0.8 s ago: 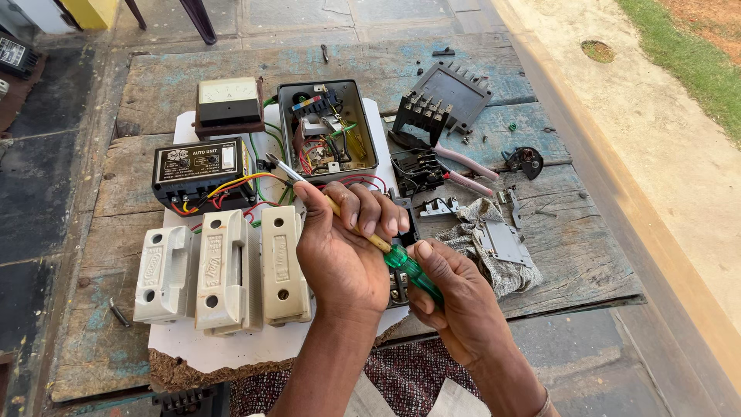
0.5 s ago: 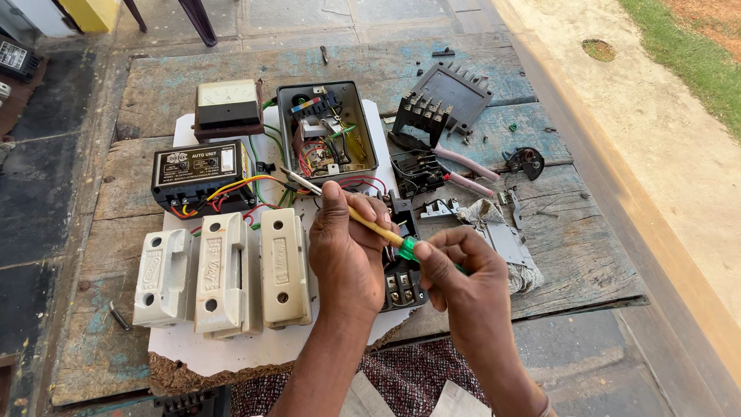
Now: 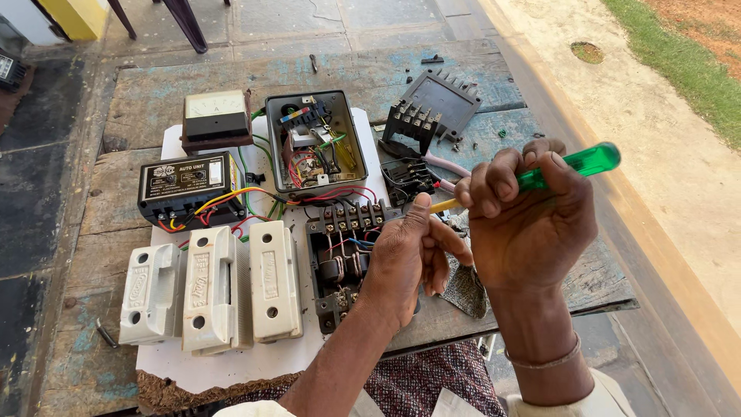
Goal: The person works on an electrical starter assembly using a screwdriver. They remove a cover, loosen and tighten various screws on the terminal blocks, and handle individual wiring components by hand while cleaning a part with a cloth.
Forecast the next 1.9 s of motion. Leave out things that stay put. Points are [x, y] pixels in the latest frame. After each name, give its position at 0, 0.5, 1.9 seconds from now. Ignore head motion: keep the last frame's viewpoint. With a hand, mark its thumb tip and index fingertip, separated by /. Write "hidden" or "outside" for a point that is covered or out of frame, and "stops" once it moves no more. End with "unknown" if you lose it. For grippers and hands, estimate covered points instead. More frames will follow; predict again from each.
green-handled screwdriver: [500, 189] [441, 124] [400, 153]
left hand: [422, 201]/[458, 255] [413, 176]/[412, 160] [400, 189]/[397, 188]
right hand: [567, 153]/[533, 180] [505, 62]/[442, 126] [397, 111]/[381, 92]

